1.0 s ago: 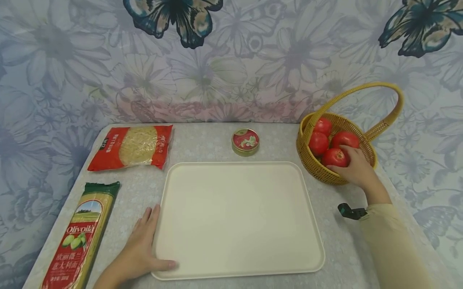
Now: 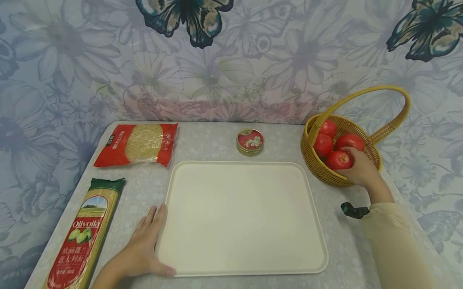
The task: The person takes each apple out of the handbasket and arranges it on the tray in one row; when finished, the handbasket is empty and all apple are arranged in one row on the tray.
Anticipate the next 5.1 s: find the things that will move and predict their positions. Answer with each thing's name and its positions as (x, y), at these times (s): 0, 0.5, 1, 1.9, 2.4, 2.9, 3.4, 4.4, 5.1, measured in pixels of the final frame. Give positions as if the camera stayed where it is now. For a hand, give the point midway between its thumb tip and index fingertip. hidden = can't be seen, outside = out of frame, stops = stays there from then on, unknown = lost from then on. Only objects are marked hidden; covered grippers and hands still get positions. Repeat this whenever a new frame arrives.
red apple: (339, 161) (346, 158) (349, 150) (292, 155) (249, 167) (211, 177) (186, 188) (179, 192) (180, 192)
right hand: (331, 159) (338, 154) (344, 146) (286, 154) (242, 165) (204, 177) (179, 187) (172, 190) (266, 167)

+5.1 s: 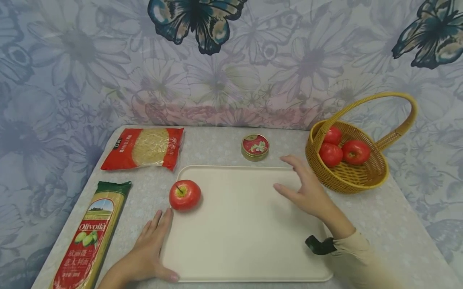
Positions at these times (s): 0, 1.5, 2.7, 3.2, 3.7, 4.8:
red apple: (331, 155) (329, 154) (343, 150) (347, 150) (350, 152) (357, 157)
right hand: (272, 172) (316, 152) (335, 148) (338, 146) (341, 151) (352, 151)

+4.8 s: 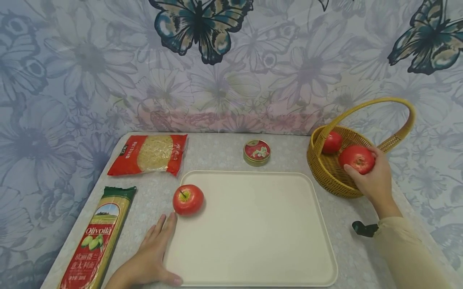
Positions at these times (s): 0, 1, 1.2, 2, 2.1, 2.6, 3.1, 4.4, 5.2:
red apple: (357, 161) (359, 160) (338, 165) (276, 179) (270, 180) (233, 190) (224, 193) (224, 197) (225, 197)
right hand: (351, 155) (357, 155) (328, 161) (266, 179) (259, 181) (225, 191) (215, 195) (215, 198) (260, 180)

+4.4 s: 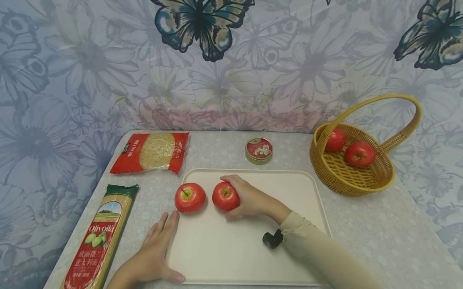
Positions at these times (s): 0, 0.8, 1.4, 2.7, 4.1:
right hand: (217, 197) (262, 179) (324, 156) (322, 139) (322, 149)

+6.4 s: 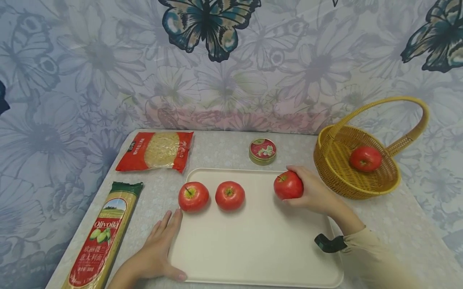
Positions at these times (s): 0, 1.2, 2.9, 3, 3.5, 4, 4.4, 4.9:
red apple: (289, 186) (265, 192) stops
red apple: (365, 159) (365, 159) (365, 159) (365, 157) (365, 158) (363, 158) (361, 158) (356, 162)
right hand: (278, 184) (255, 192) (351, 156) (356, 151) (358, 149) unknown

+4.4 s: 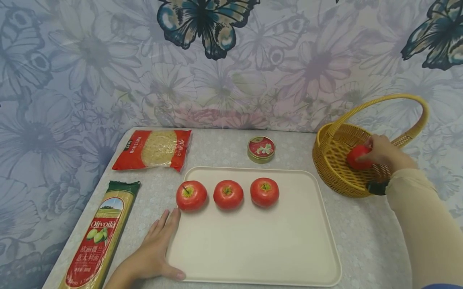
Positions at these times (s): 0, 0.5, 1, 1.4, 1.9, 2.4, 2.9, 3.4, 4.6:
red apple: (360, 157) (355, 160) (353, 163) (359, 159) (367, 160) (339, 170) (320, 171) (318, 172) (302, 192)
right hand: (355, 154) (352, 161) (346, 164) (350, 160) (354, 160) (327, 169) (309, 170) (308, 169) (293, 191)

